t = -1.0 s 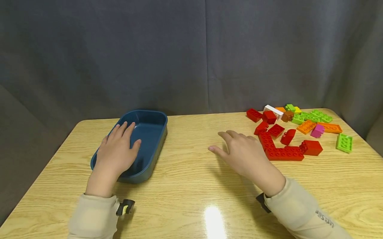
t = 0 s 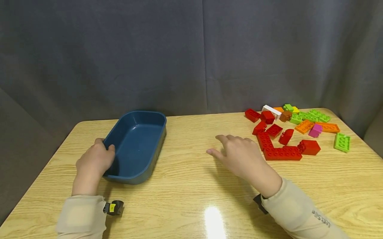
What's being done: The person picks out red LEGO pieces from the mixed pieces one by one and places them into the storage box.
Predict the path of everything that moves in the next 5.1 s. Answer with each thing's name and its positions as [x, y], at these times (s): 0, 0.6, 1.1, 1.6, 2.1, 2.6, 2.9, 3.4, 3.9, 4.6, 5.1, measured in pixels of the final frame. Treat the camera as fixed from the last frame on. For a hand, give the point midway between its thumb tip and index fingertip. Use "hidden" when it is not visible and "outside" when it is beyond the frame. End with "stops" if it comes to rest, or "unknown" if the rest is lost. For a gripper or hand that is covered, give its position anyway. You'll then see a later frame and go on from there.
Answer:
blue storage box: [134, 146] [148, 145] [163, 144] [173, 144] [182, 144] [189, 143] [193, 143] [194, 142] stops
left hand: [112, 141] [127, 140] [141, 138] [151, 139] [161, 139] [165, 139] [168, 142] [169, 143] stops
right hand: [213, 143] [218, 140] [219, 140] [220, 139] [221, 138] [226, 139] [238, 139] [260, 145] [276, 149] [273, 152] [272, 151]

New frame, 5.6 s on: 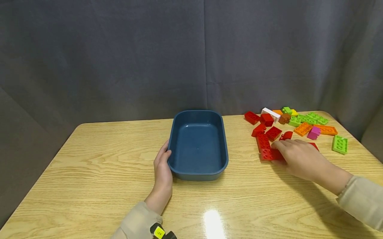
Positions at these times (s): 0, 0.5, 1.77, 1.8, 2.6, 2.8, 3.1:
blue storage box: [198, 145] [198, 144] [200, 143] [200, 144] [206, 143] stops
long red LEGO brick: [271, 155] [262, 141] [219, 118] [218, 118] [212, 125] [213, 126] [210, 122]
left hand: [172, 144] [173, 144] [175, 142] [175, 142] [180, 143] stops
right hand: [272, 153] [261, 143] [219, 119] [219, 120] [215, 123] [214, 122] [218, 116]

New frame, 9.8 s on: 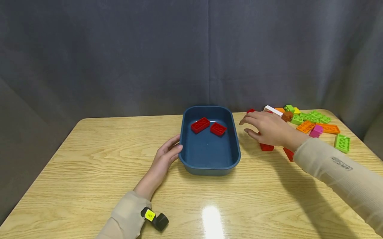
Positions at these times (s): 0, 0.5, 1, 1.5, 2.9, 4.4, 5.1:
long red LEGO brick: [266, 146] [266, 146] [265, 140] [265, 141] [260, 132] [229, 123] [226, 135]
right hand: [241, 129] [250, 135] [257, 140] [258, 141] [253, 133] [224, 123] [221, 134]

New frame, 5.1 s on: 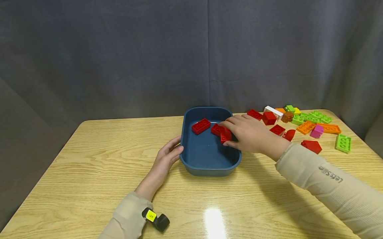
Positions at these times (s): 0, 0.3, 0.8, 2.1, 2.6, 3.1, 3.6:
right hand: [221, 134] [221, 135] [223, 133] [264, 141] [278, 140] [283, 151] [282, 153]

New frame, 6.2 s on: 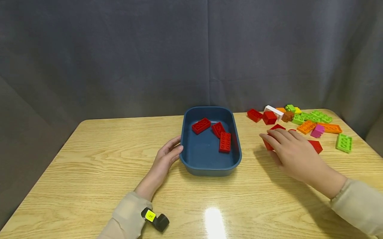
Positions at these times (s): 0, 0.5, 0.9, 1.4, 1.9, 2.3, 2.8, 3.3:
small red LEGO brick: [269, 145] [253, 135] [242, 129] [231, 132] [226, 136] [228, 138] [228, 138] [224, 161]
right hand: [262, 142] [246, 134] [235, 129] [224, 132] [219, 136] [222, 139] [222, 139] [227, 133]

